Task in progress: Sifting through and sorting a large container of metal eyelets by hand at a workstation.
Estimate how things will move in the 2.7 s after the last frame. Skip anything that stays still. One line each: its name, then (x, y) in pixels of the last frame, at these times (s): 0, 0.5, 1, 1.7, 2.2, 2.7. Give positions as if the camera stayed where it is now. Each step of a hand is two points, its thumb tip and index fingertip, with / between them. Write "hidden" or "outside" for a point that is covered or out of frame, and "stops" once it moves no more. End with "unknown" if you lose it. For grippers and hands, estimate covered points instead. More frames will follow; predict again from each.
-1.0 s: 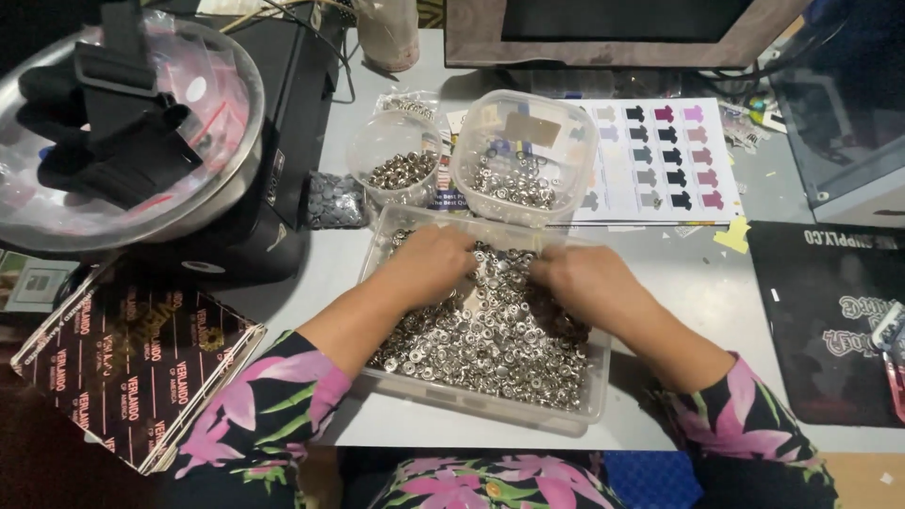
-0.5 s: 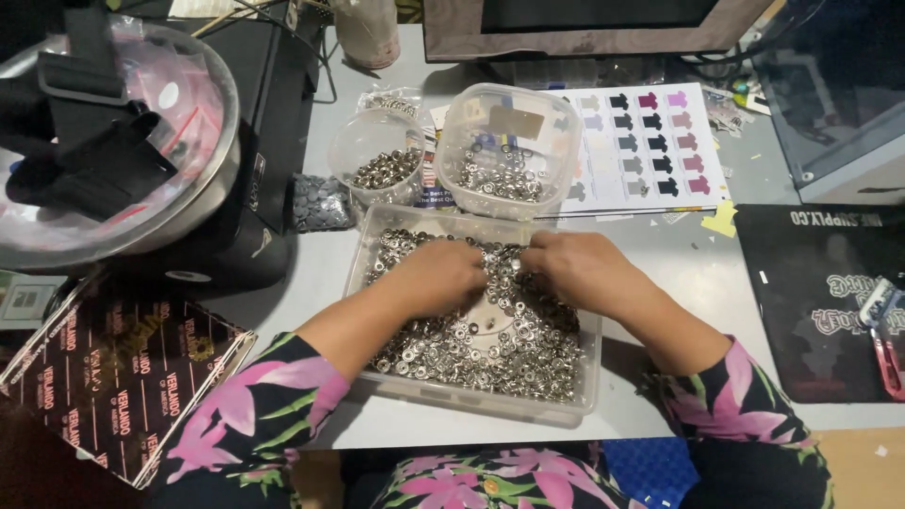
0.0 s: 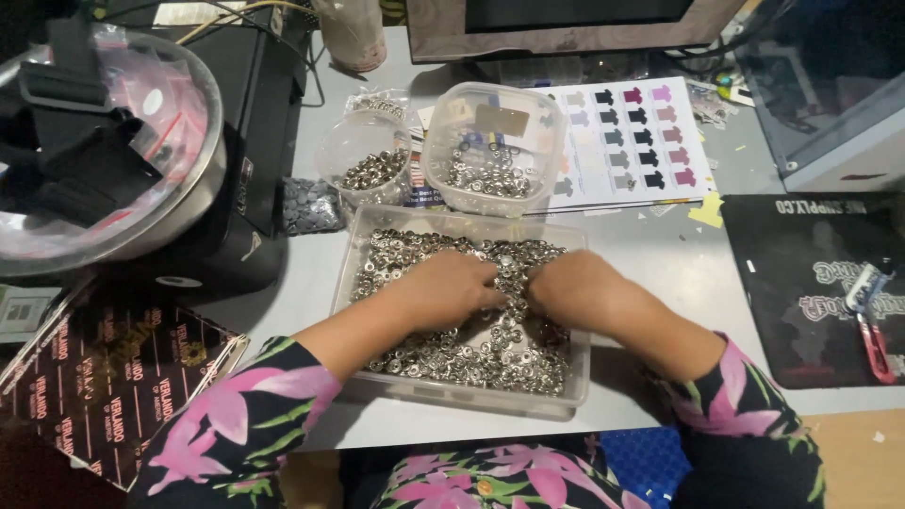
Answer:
left hand: (477, 304)/(491, 303) (457, 298)/(468, 300) (500, 314)/(522, 315) (527, 319)/(527, 302) (524, 315)/(522, 305) (510, 248)/(505, 261)
right hand: (552, 297)/(561, 306) (552, 282)/(549, 290) (534, 271)/(528, 266) (533, 263)/(524, 263) (534, 264)/(524, 264) (541, 325)/(541, 326)

